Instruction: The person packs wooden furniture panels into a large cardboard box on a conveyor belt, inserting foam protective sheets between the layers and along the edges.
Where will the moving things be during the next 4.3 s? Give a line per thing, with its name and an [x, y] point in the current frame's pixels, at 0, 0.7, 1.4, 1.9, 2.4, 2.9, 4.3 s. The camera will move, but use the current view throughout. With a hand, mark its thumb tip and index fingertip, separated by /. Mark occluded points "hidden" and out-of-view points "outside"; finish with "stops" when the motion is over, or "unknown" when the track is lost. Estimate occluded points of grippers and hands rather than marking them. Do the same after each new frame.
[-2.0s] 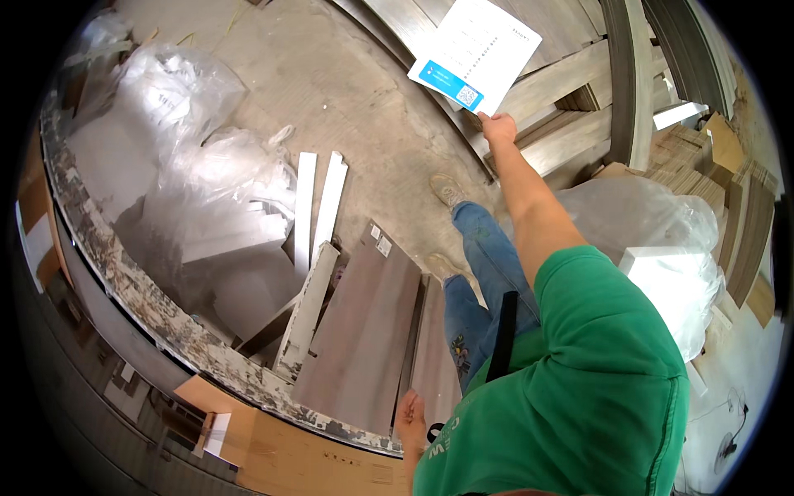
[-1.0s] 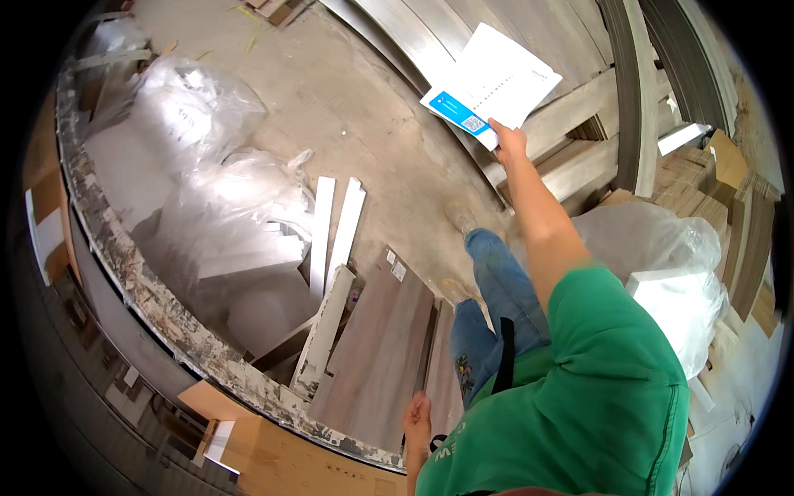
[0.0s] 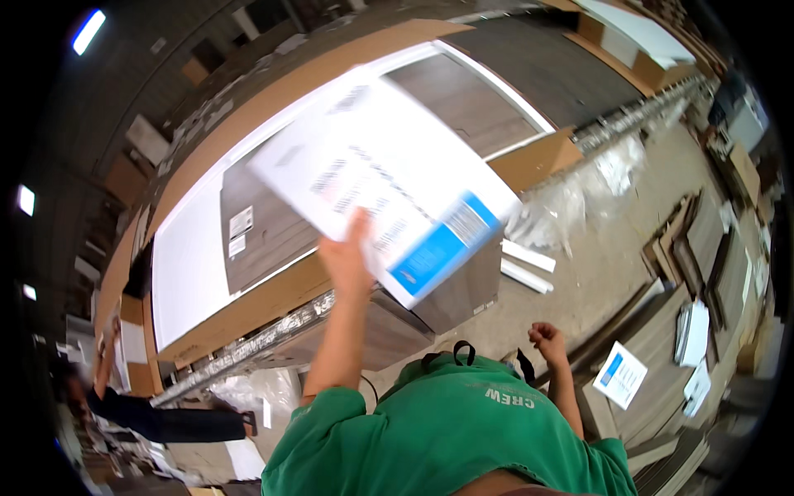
white and blue instruction booklet: [382, 184] [240, 217] [240, 217] [240, 217] [240, 217] hidden hidden
left hand: [360, 215]/[350, 204] [399, 218]/[392, 209] [555, 284]/[553, 274] [576, 257]/[570, 252] [572, 266]/[561, 267] [595, 259]/[586, 264] [641, 215]/[638, 218]
right hand: [529, 332]/[531, 330] [537, 372]/[539, 374] [586, 404]/[583, 407] [618, 352]/[616, 353] [652, 308]/[650, 311] [638, 188]/[637, 188] [583, 164]/[581, 164]

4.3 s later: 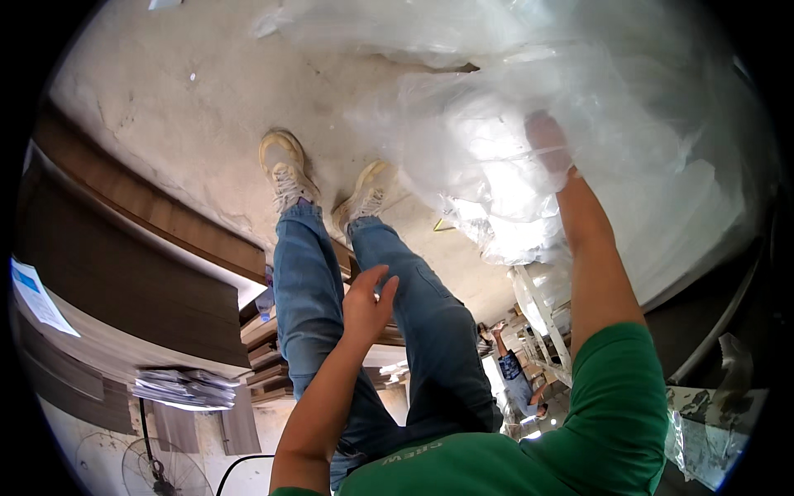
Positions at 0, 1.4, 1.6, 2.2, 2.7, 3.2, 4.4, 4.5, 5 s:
long white foam sheet: hidden [556, 219] [589, 240] [276, 198] [82, 199] [57, 225] [49, 195] [70, 188] [138, 166]
narrow white foam strip: hidden hidden hidden hidden hidden hidden [294, 453] [280, 432] [251, 336]
left hand: [393, 284]/[384, 271] [378, 318]/[360, 278] [383, 314]/[366, 264] [210, 461]/[200, 439] [186, 413]/[189, 392] [162, 395]/[161, 371] [196, 414]/[203, 355] [203, 381]/[195, 334] [210, 324]/[199, 291]
right hand: [533, 131]/[533, 126] [554, 217]/[543, 210] [352, 323]/[335, 310] [554, 9]/[550, 1] [599, 12]/outside [593, 57]/[596, 31] [282, 451]/[290, 438] [275, 295]/[282, 290] outside

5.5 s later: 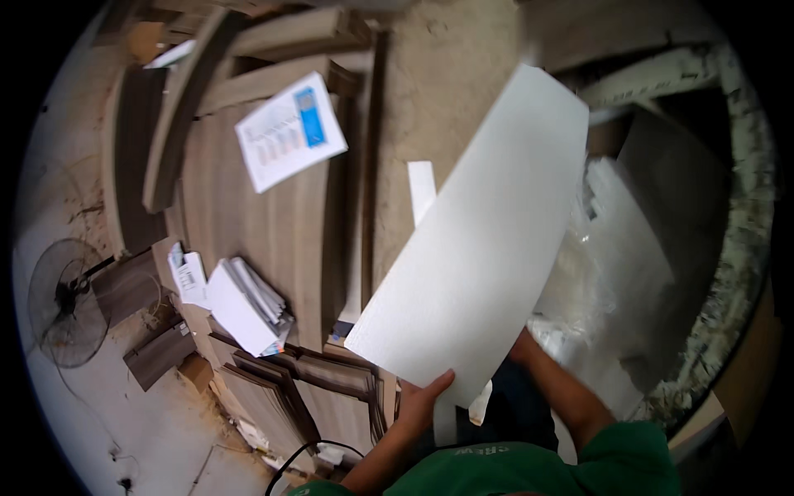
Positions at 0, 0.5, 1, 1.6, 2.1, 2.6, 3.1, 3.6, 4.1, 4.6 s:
long white foam sheet: [478, 236] [338, 144] [131, 98] [47, 141] hidden hidden hidden hidden hidden hidden
narrow white foam strip: [444, 419] [352, 438] [265, 350] [94, 216] [97, 65] hidden hidden outside outside outside
wide white foam strip: [424, 198] [247, 277] [155, 235] [95, 201] [94, 64] hidden hidden outside stops
left hand: [448, 375]/[437, 353] [336, 406]/[328, 372] [202, 294]/[200, 266] [108, 206]/[121, 182] [97, 62]/[112, 52] unknown
right hand: [490, 325]/[488, 312] [411, 417]/[393, 387] [455, 261]/[449, 233] [475, 34]/[478, 30] outside unknown

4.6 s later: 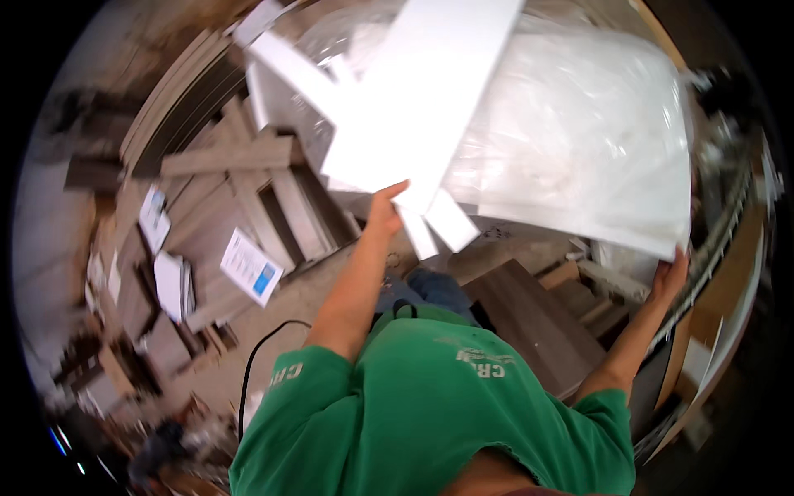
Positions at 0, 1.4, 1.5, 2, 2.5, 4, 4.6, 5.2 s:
long white foam sheet: [432, 68] outside outside hidden hidden hidden hidden [769, 277]
narrow white foam strip: [378, 155] [441, 49] [499, 38] [616, 21] [681, 35] hidden [766, 181] [762, 249]
wide white foam strip: [362, 130] [424, 30] [482, 21] [606, 6] [682, 29] hidden hidden [770, 249]
thick square white foam slab: [564, 136] [714, 358] [728, 324] [733, 242] [746, 223] [736, 275] [725, 275] [718, 282]
left hand: [405, 183]/[412, 179] [448, 67]/[455, 61] [505, 52]/[507, 48] [621, 35]/[619, 33] [681, 49]/[680, 49] [757, 152]/[758, 159] [764, 180]/[764, 185] [762, 250]/[759, 254]
right hand: [674, 248]/[677, 238] [693, 454]/[693, 451] [697, 432]/[696, 429] [721, 320]/[715, 319] [742, 299]/[737, 299] [733, 315]/[727, 314] [721, 307]/[713, 314] [758, 278]/[759, 281]

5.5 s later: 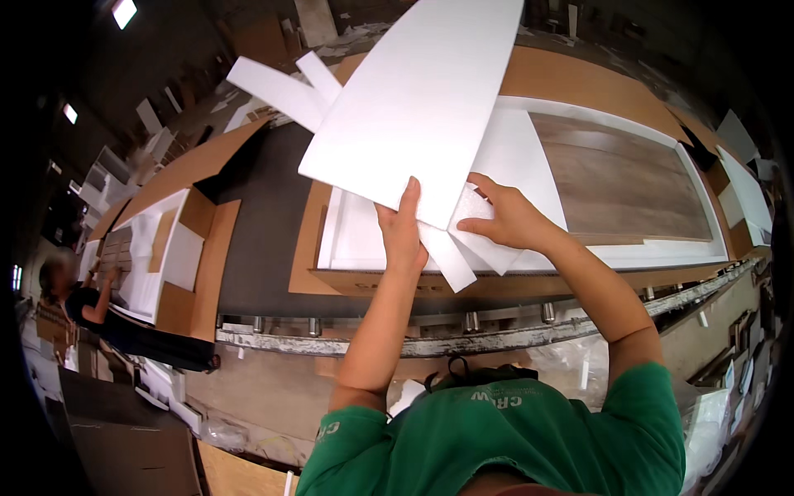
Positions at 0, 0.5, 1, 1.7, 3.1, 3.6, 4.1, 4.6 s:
long white foam sheet: [416, 99] [455, 107] [463, 93] [547, 109] [557, 120] [530, 129] [636, 177] [646, 164]
narrow white foam strip: [385, 171] [434, 186] [455, 163] [537, 185] [536, 171] [636, 170] [691, 167] [663, 156]
wide white foam strip: [372, 155] [492, 187] [597, 174] [617, 265] [667, 252] stops
left hand: [414, 184]/[394, 170] [440, 188]/[420, 175] [459, 161]/[461, 157] [532, 169]/[532, 172] [541, 165]/[544, 167] [426, 164]/[417, 161] [563, 161]/[539, 156] [583, 156]/[572, 158]
right hand: [467, 225]/[468, 184] [545, 210]/[539, 179] [665, 227]/[663, 201] [688, 258]/[684, 242] [572, 224]/[568, 220] [634, 212]/[638, 213] [685, 214]/[690, 214] [664, 185]/[671, 183]

